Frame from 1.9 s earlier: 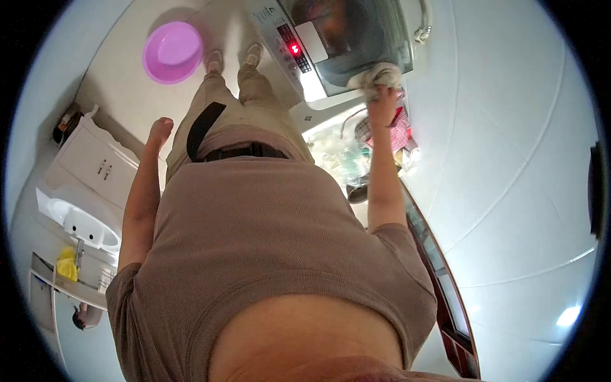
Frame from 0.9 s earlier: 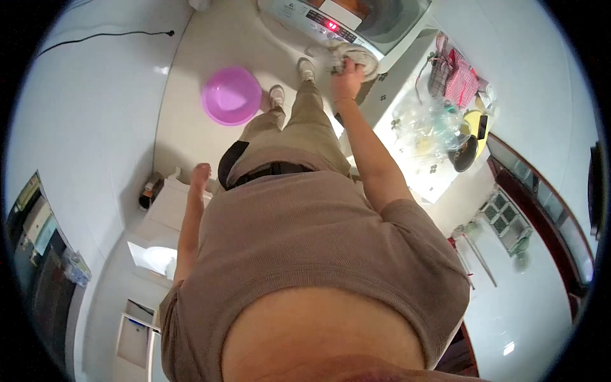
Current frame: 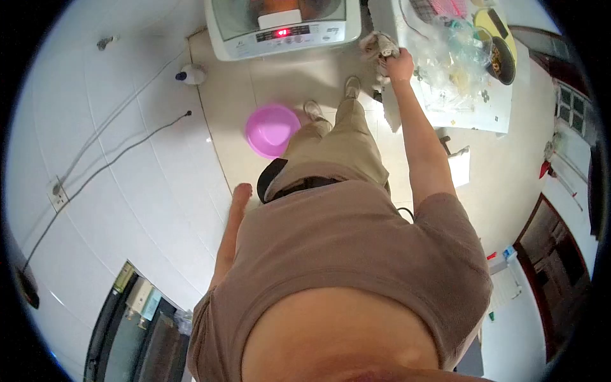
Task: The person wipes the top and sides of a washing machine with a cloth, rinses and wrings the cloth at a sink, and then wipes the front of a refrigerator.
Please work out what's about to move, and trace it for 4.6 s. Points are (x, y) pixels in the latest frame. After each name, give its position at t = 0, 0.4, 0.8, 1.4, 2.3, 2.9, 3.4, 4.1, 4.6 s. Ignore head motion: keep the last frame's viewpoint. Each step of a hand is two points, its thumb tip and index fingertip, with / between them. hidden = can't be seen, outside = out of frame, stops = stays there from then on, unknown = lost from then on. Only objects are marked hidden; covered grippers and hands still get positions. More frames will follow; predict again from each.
beige cleaning cloth: (381, 50) (382, 50) (364, 7) outside outside outside outside (345, 11) (343, 11)
left hand: (250, 188)/(249, 190) (272, 84)/(273, 83) (362, 25)/(364, 22) (360, 27)/(367, 21) (357, 32)/(363, 29) stops
right hand: (392, 53)/(396, 46) (388, 52)/(393, 48) (363, 18)/(364, 9) outside outside outside outside (344, 11)/(344, 8) (344, 14)/(342, 12)

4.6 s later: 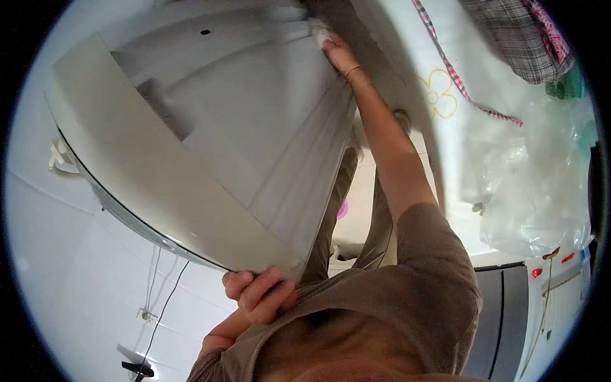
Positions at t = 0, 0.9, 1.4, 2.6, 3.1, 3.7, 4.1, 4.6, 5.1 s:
beige cleaning cloth: (321, 34) (339, 63) (319, 147) (230, 78) (357, 93) (245, 292) (197, 273) (279, 299) (257, 276)
left hand: (289, 284)/(291, 285) (278, 281)/(287, 289) (282, 282)/(288, 281) (282, 278)/(286, 281) (279, 286)/(284, 286) (275, 316)/(229, 319) (256, 350)/(225, 330) (275, 303)/(292, 286) (249, 286)/(255, 265)
right hand: (322, 42)/(321, 34) (344, 73)/(343, 64) (330, 186)/(321, 166) (244, 98)/(212, 65) (355, 83)/(358, 80) (251, 309)/(241, 278) (250, 292)/(224, 283) (286, 310)/(275, 298) (280, 321)/(274, 313)

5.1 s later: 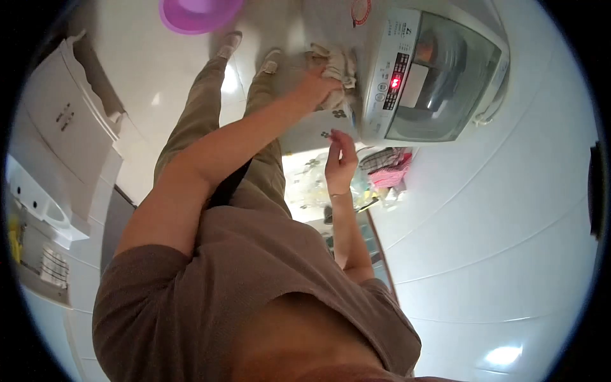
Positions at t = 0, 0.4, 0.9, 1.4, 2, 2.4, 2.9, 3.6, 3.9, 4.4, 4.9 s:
beige cleaning cloth: (333, 74) (364, 2) (336, 98) (270, 76) outside (323, 86) outside outside outside (299, 57) outside
left hand: (344, 83)/(337, 68) (373, 4)/(372, 0) (334, 113)/(340, 95) (270, 117)/(277, 97) (244, 61)/(245, 51) (185, 96)/(190, 93) (202, 98)/(208, 97) (207, 86)/(212, 84) (169, 99)/(172, 99) (184, 140)/(187, 141) (190, 127)/(192, 128)
right hand: (339, 141)/(339, 130) (336, 137)/(330, 131) (343, 100)/(327, 92) (278, 74)/(272, 73) (324, 2)/outside (332, 101)/(330, 90) outside (310, 9)/(312, 5) outside (299, 64)/(299, 56) outside

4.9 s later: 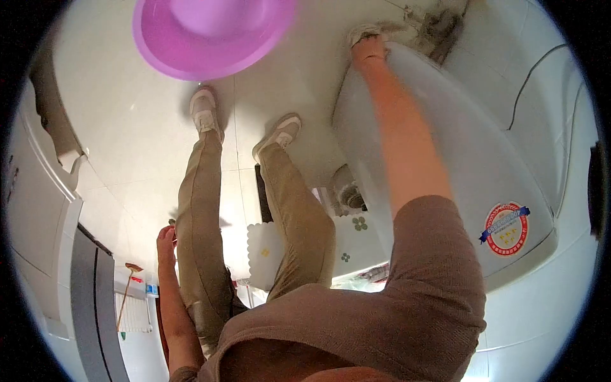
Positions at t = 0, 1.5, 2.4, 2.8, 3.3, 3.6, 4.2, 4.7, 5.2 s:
beige cleaning cloth: (366, 36) (446, 304) (564, 272) (566, 218) (560, 240) (568, 224) (566, 210) (531, 156) (467, 79)
left hand: (172, 226)/(174, 224) (124, 308)/(125, 296) unknown
right hand: (359, 53)/(362, 46) (450, 310)/(458, 293) (551, 282)/(562, 268) (554, 239)/(563, 227) (550, 252)/(559, 240) (562, 230)/(563, 231) (542, 262)/(544, 257) (537, 251)/(534, 246) (535, 254)/(531, 249)

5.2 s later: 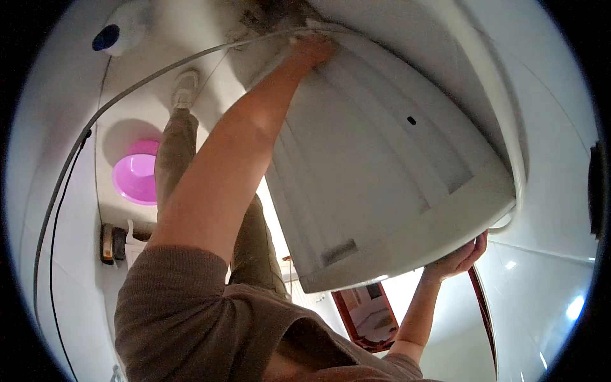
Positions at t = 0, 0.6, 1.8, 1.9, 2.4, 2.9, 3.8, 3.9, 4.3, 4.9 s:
beige cleaning cloth: (313, 34) (332, 42) (292, 42) (290, 41) (338, 102) (322, 153) (282, 62) (291, 47) (267, 54) (266, 116)
left hand: (327, 51)/(325, 44) (350, 55)/(355, 46) (297, 53)/(302, 45) (292, 52)/(297, 44) (325, 145)/(348, 130) (307, 199)/(322, 183) (283, 83)/(290, 66) (292, 60)/(299, 46) (262, 76)/(265, 62) (266, 150)/(274, 133)

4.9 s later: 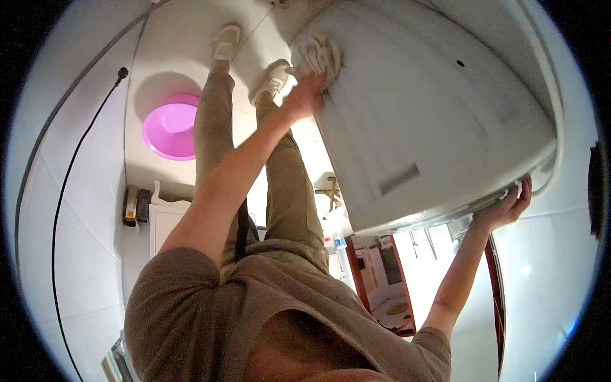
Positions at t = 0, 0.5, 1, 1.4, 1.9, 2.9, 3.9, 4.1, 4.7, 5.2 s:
beige cleaning cloth: (318, 59) (396, 163) (557, 155) (454, 225) (501, 215) (425, 240) (365, 280) (342, 296) (273, 321) (243, 326)
left hand: (317, 92)/(326, 77) (373, 209)/(391, 194) (529, 174)/(544, 168) (412, 249)/(433, 240) (481, 223)/(493, 217) (413, 241)/(418, 238) (370, 282)/(368, 278) (347, 297)/(342, 294) (277, 323)/(272, 319) (244, 328)/(239, 325)
right hand: (518, 187)/(526, 176) (516, 189)/(527, 183) (518, 192)/(528, 190) (514, 206)/(525, 200) (368, 274)/(374, 270) (258, 265)/(255, 260) (253, 271)/(251, 266) (253, 278)/(252, 273) (224, 310)/(225, 307) (213, 319)/(211, 315)

